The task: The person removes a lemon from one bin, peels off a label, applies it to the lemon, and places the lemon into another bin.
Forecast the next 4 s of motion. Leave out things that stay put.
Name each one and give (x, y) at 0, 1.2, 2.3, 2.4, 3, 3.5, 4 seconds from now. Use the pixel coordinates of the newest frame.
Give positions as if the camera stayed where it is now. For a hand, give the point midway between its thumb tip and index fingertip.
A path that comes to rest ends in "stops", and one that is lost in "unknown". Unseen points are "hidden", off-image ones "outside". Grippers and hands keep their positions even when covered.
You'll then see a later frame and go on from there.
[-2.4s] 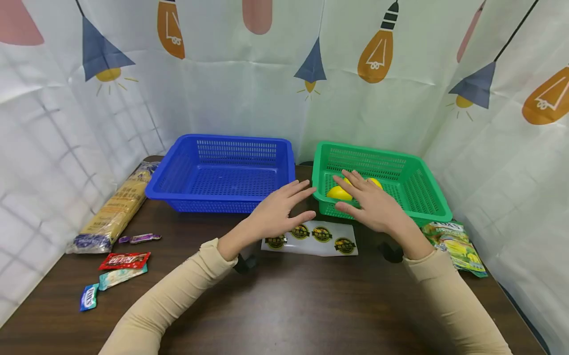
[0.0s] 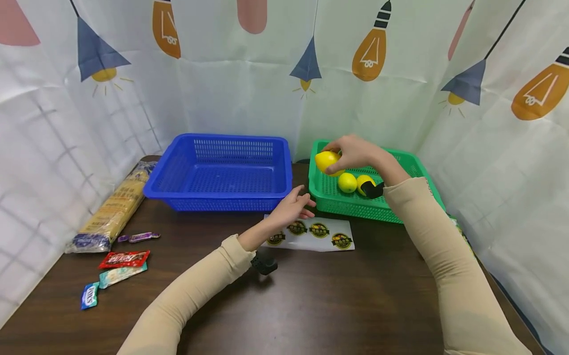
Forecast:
yellow lemon: (329, 162) (302, 263) (309, 263) stops
left hand: (298, 190) (284, 218) (287, 231) stops
right hand: (316, 164) (289, 263) (291, 225) (290, 227) (287, 229) stops

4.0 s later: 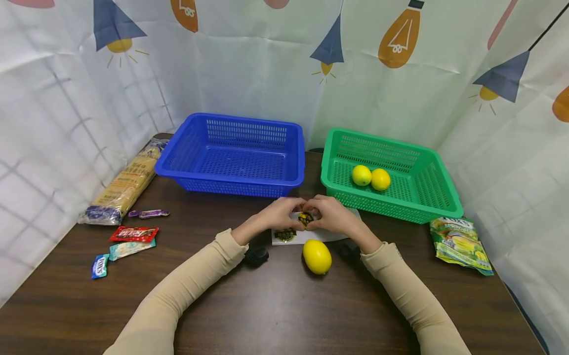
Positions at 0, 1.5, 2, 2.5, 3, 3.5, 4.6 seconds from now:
round black and gold sticker: (306, 218) (320, 237) (322, 251) (321, 251) (321, 252) (316, 247) (320, 246)
left hand: (299, 220) (302, 215) (303, 219) (311, 247) (311, 254) (308, 247) (308, 245)
right hand: (297, 222) (308, 233) (306, 247) (304, 249) (307, 247) stops

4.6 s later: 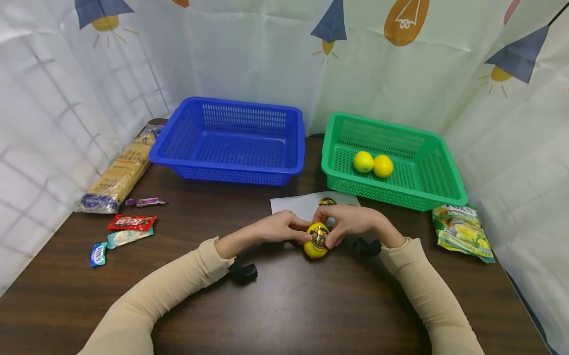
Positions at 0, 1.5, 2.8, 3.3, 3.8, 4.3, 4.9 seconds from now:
yellow lemon: (317, 241) (311, 225) (310, 211) (308, 213) (308, 213) (307, 213) (298, 192)
round black and gold sticker: (319, 237) (312, 226) (309, 210) (308, 215) (309, 216) (308, 216) (299, 196)
left hand: (307, 235) (309, 229) (303, 205) (301, 204) (302, 204) (302, 205) (289, 187)
right hand: (310, 238) (301, 220) (299, 207) (298, 211) (301, 211) (303, 211) (300, 197)

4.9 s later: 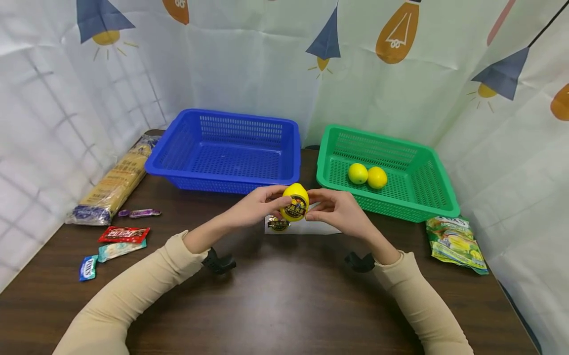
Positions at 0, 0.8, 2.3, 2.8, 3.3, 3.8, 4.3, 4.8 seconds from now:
yellow lemon: (294, 202) (261, 125) (233, 150) (225, 150) stops
round black and gold sticker: (295, 206) (263, 124) (235, 143) (225, 144) stops
left hand: (286, 197) (252, 116) (221, 140) (231, 112) (269, 130) (293, 199) (299, 220) (301, 204)
right hand: (296, 207) (287, 173) (283, 170) (286, 171) (289, 189) (294, 218) (305, 231) (323, 198)

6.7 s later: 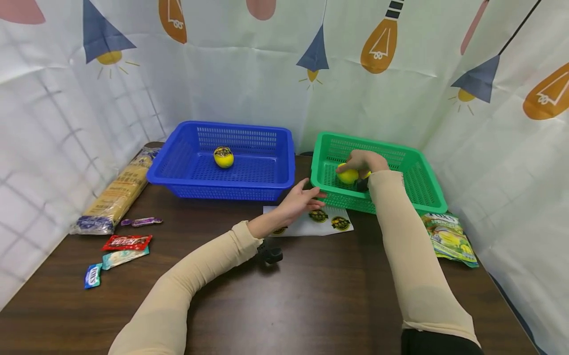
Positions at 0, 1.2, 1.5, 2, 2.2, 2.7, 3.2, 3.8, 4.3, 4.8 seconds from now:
yellow lemon: (348, 174) (301, 244) (298, 252) (298, 249) (306, 246) stops
left hand: (304, 182) (282, 213) (281, 212) (274, 220) (272, 225) (272, 224) (291, 218) (300, 219) stops
right hand: (334, 172) (286, 241) (281, 252) (283, 239) (293, 217) (304, 221) (304, 224) (307, 223) stops

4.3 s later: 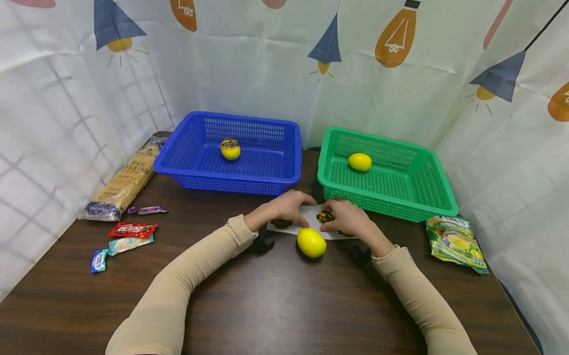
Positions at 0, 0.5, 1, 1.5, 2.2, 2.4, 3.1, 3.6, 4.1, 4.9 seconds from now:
yellow lemon: (311, 243) (311, 243) (311, 243) (311, 243) (310, 244) (310, 245) (309, 227) (311, 225) (311, 230) (311, 215)
round black and gold sticker: (325, 216) (324, 217) (325, 213) (322, 210) (323, 220) (322, 222) (319, 227) (317, 227) (316, 228) (316, 212)
left hand: (305, 217) (305, 216) (305, 217) (310, 209) (307, 251) (307, 251) (309, 222) (307, 216) (307, 216) (306, 205)
right hand: (313, 222) (314, 221) (319, 214) (320, 211) (318, 218) (316, 220) (314, 222) (310, 223) (308, 223) (311, 210)

